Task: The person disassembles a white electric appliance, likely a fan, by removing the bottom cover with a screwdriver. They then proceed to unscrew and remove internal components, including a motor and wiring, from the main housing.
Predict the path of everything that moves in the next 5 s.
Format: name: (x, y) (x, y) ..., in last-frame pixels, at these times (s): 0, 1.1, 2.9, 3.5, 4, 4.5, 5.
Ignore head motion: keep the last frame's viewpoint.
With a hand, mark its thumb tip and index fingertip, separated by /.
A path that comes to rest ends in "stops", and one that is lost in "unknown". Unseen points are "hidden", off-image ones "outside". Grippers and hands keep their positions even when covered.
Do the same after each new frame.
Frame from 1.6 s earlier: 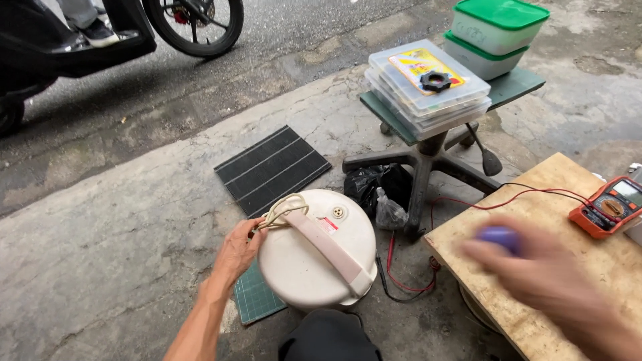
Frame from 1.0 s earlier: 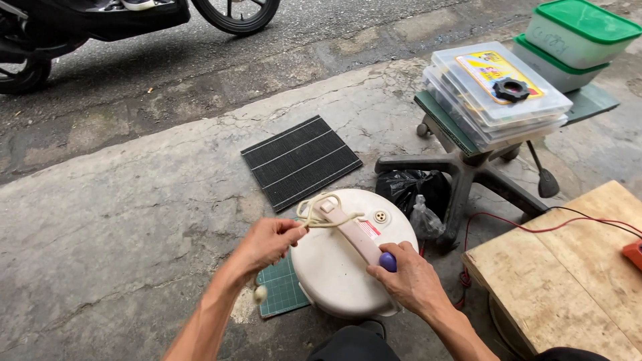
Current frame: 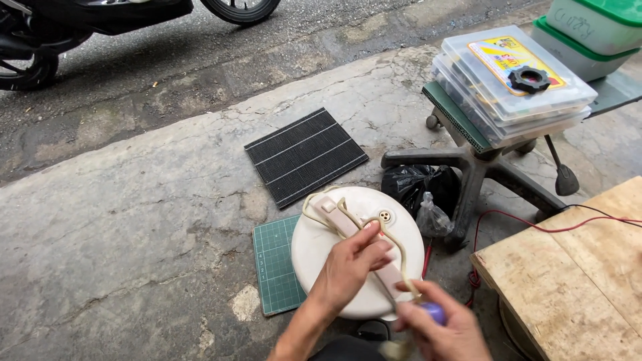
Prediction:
white rice cooker: (356, 253) (356, 253) (356, 253) (355, 258) (282, 260) (267, 254) (283, 229)
purple-handled screwdriver: (429, 314) hidden (453, 279) (430, 252) (387, 241) hidden hidden
cream power cord with plug: (396, 246) (353, 203) hidden (189, 271) stops
round metal bottom cover: hidden hidden hidden hidden hidden (199, 237) (260, 222)
left hand: (379, 247)/(385, 233) (366, 223)/(357, 219) unknown
right hand: (403, 303)/(395, 287) (378, 221)/(378, 221) (365, 270)/(386, 260) (353, 253)/(369, 236) (296, 229)/(314, 216) (326, 240)/(324, 251) (377, 234)/(380, 231)

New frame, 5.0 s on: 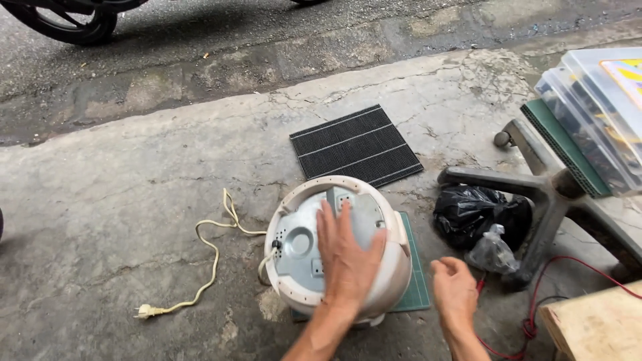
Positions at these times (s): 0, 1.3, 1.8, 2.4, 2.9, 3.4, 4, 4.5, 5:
white rice cooker: (339, 251) (374, 286) (376, 299) (377, 299) (376, 296) (375, 297) (373, 297) (372, 295) (377, 294)
purple-handled screwdriver: hidden (446, 288) (444, 262) (412, 247) (401, 248) (395, 245) (395, 247) (389, 238) (358, 246)
round metal bottom cover: (316, 239) (376, 277) (376, 294) stops
small screw: hidden (359, 264) (359, 264) (359, 264) (350, 260) (345, 259) stops
left hand: (369, 229)/(329, 194) (353, 348)/(357, 342) (342, 268)/(325, 241) (374, 264)/(344, 213) (370, 254)/(336, 217) stops
right hand: (435, 269)/(436, 264) (443, 305)/(457, 280) (438, 266)/(451, 248) (413, 246)/(427, 234) (402, 245)/(416, 235) (397, 242)/(410, 233) (400, 246)/(412, 236) (380, 236)/(410, 226) (392, 254)/(382, 254)

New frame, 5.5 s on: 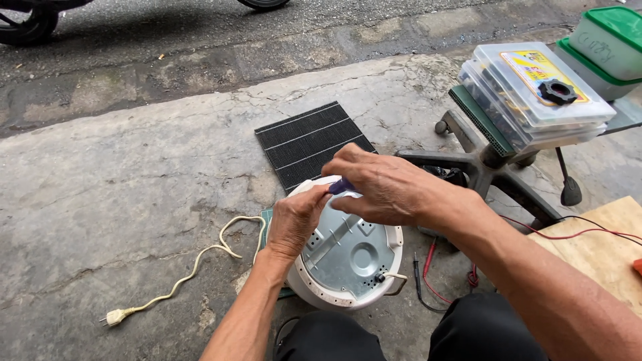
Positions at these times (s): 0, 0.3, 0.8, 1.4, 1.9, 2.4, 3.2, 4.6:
purple-handled screwdriver: (339, 187) (336, 181) (337, 191) (347, 183) (349, 185) (349, 182) (346, 187) (448, 179)
round metal bottom cover: (344, 245) (345, 244) (342, 248) (348, 241) (350, 243) (351, 242) (351, 242) (357, 239)
small screw: hidden hidden hidden hidden hidden (323, 194) hidden (397, 227)
left hand: (330, 193)/(331, 192) (327, 193)/(325, 194) (324, 198)/(318, 201) (330, 192)/(323, 196) (332, 193)/(326, 194) (334, 202)/(317, 190) (322, 200)/(315, 197) (321, 195)/(314, 195)
right hand: (341, 194)/(338, 184) (334, 184)/(346, 178) (327, 174)/(340, 170) (334, 182)/(347, 181) (341, 174)/(346, 173) (351, 170)/(352, 167) (349, 182)/(347, 175) (474, 130)/(467, 145)

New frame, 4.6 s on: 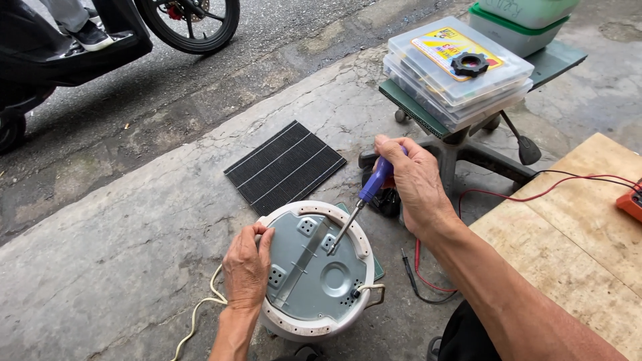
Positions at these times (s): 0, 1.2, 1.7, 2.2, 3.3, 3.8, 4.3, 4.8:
white rice cooker: (311, 273) (309, 265) (299, 257) (300, 260) (309, 273) (307, 274) (300, 271) (298, 269)
purple-handled screwdriver: (369, 191) (367, 193) outside outside hidden (465, 223) (375, 290) (362, 307)
round metal bottom cover: (313, 267) (313, 264) (302, 258) (301, 260) (307, 269) (306, 270) (303, 267) (303, 262)
small screw: (328, 254) hidden outside outside hidden hidden hidden hidden
left hand: (272, 232)/(264, 234) (270, 234)/(261, 224) (271, 248)/(252, 228) (262, 232)/(256, 250) (279, 237)/(263, 245) (275, 253)/(256, 232) (266, 250)/(254, 236) (266, 248)/(254, 234)
right hand: (377, 139)/(377, 153) (354, 195)/(356, 195) (603, 285)/(600, 283) (583, 328)/(578, 320) (346, 261)/(353, 235) (437, 210)/(439, 174) (402, 257)/(396, 271) (373, 286)/(371, 299)

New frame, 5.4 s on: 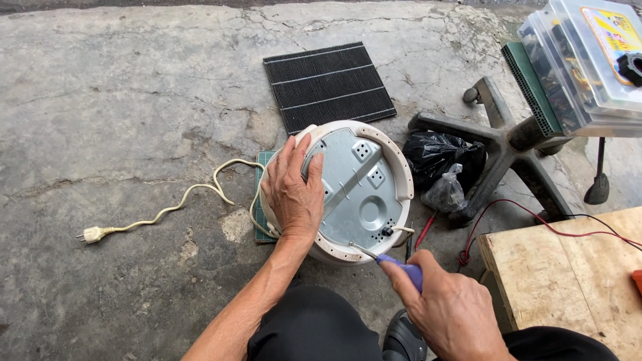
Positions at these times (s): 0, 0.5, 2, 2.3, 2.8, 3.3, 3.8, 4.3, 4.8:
white rice cooker: (341, 194) (337, 193) (340, 201) (341, 201) (341, 203) (344, 202) (358, 209) stops
purple-handled screwdriver: (393, 266) (392, 259) (388, 276) (387, 278) (392, 282) (390, 280) (371, 343) (378, 322) (381, 311)
left hand: (319, 156)/(309, 136) (323, 177)/(318, 151) (366, 261)/(353, 258) (366, 269)/(365, 253) (368, 268)/(357, 254) (339, 278)/(343, 249) (344, 273)/(343, 243) (353, 244)/(339, 247) (357, 246)/(351, 244)
right hand: (391, 270)/(420, 274) (391, 269)/(388, 246) (386, 295)/(401, 263) (392, 291)/(394, 267) (388, 286)/(401, 267) (394, 287)/(393, 268) (374, 285)/(381, 286) (356, 345)/(355, 335) (361, 338)/(362, 327)

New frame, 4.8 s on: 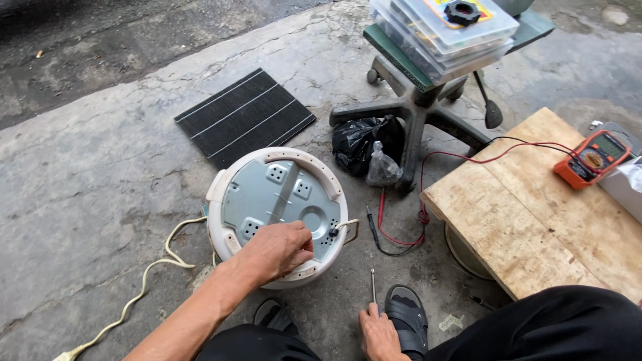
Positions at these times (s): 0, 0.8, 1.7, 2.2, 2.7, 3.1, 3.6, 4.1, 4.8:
purple-handled screwdriver: (374, 299) (480, 229) (560, 252) (547, 249) (522, 243) (396, 205) (421, 200) (346, 264) (336, 268)
round metal bottom cover: (282, 208) (282, 208) (282, 208) (289, 208) (271, 188) (310, 180) (269, 225) (132, 341) (240, 342)
left hand: (312, 254)/(305, 254) (443, 241)/(476, 201) (230, 227)/(218, 197) (257, 199)/(240, 192) (217, 176)/(222, 178) (267, 146)/(275, 158) (156, 154)/(204, 173) (10, 241)/(70, 293) (243, 275)/(199, 229)
right hand: (367, 332)/(364, 322) (432, 232)/(414, 233) (542, 243)/(541, 245) (547, 249)/(545, 247) (488, 229)/(479, 242) (377, 209)/(367, 184) (395, 210)/(387, 206) (324, 264)/(323, 266) (332, 282)/(331, 268)

